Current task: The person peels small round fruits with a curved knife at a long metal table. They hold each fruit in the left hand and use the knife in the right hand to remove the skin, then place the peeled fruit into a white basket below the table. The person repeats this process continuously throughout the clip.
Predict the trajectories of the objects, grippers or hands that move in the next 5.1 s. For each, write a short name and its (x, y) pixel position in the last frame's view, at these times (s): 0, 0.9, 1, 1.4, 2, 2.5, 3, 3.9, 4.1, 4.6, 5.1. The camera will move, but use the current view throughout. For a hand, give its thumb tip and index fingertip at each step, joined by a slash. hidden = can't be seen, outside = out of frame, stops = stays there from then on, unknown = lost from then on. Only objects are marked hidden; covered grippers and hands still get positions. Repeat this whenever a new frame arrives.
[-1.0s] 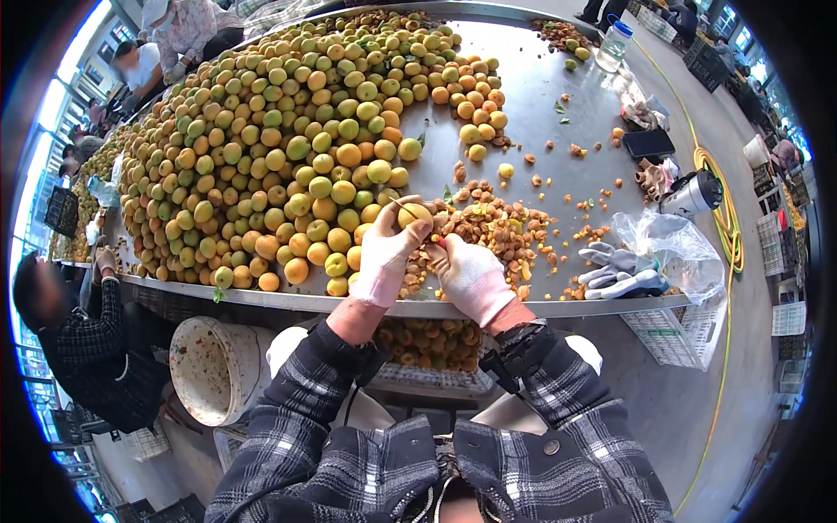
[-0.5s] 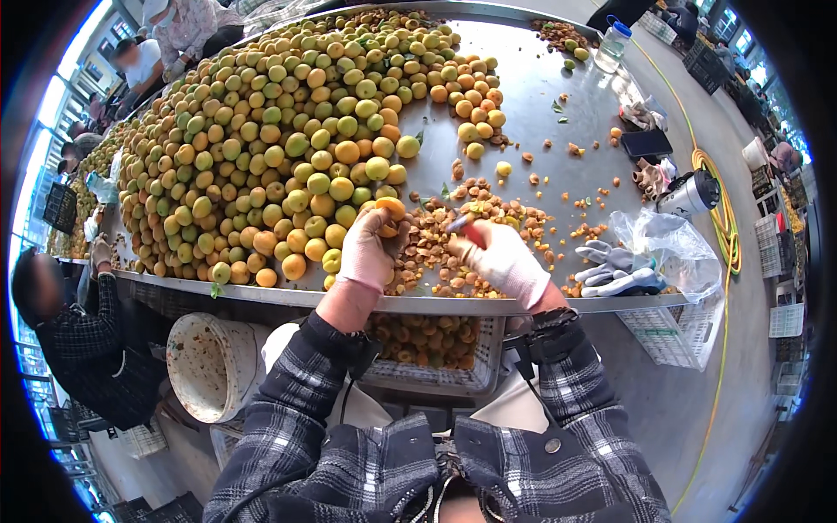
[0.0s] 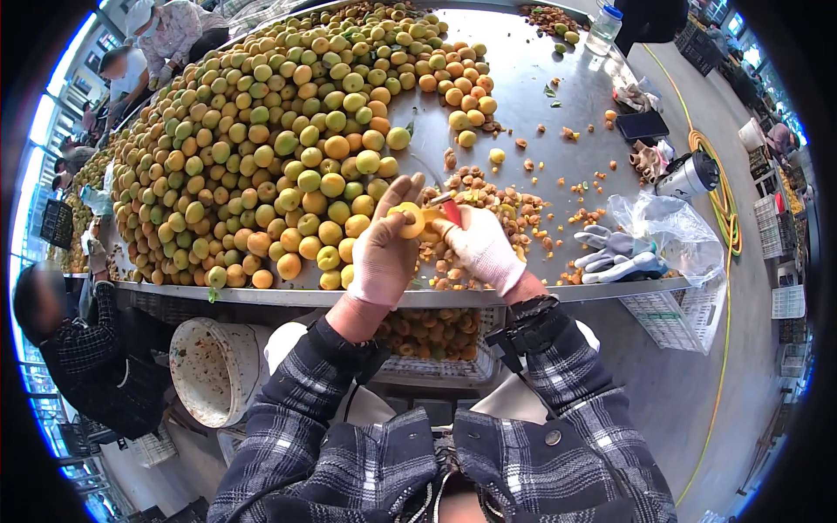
curved knife with red handle: (443, 199) (505, 172) (506, 175) (518, 175) (545, 171) (527, 156) (506, 152) (429, 201) (428, 207) (426, 206) (428, 218)
yellow-orange apricot: (408, 220) (450, 255) (452, 255) (454, 257) (453, 268) hidden hidden hidden hidden hidden hidden
yellow-green apricot: hidden (380, 238) (380, 238) (380, 238) (380, 238) (380, 238) (390, 231) (410, 219) (411, 222) (409, 212) (407, 207)
left hand: (402, 219)/(412, 183) (428, 214)/(456, 242) (430, 211)/(457, 246) (440, 214)/(453, 222) (450, 233)/(470, 264) (413, 317)/(425, 311) (380, 242)/(373, 228) (391, 204)/(421, 201) (394, 209)/(418, 206) (392, 200)/(415, 189) (386, 196)/(407, 181)
right hand: (438, 222)/(441, 225) (476, 175)/(471, 206) (478, 176)/(472, 205) (505, 164)/(487, 196) (543, 162)/(516, 179) (520, 161)/(492, 177) (502, 163)/(476, 183) (435, 216)/(426, 232) (430, 222)/(421, 235) (444, 205)/(446, 244) (432, 231)/(425, 245)

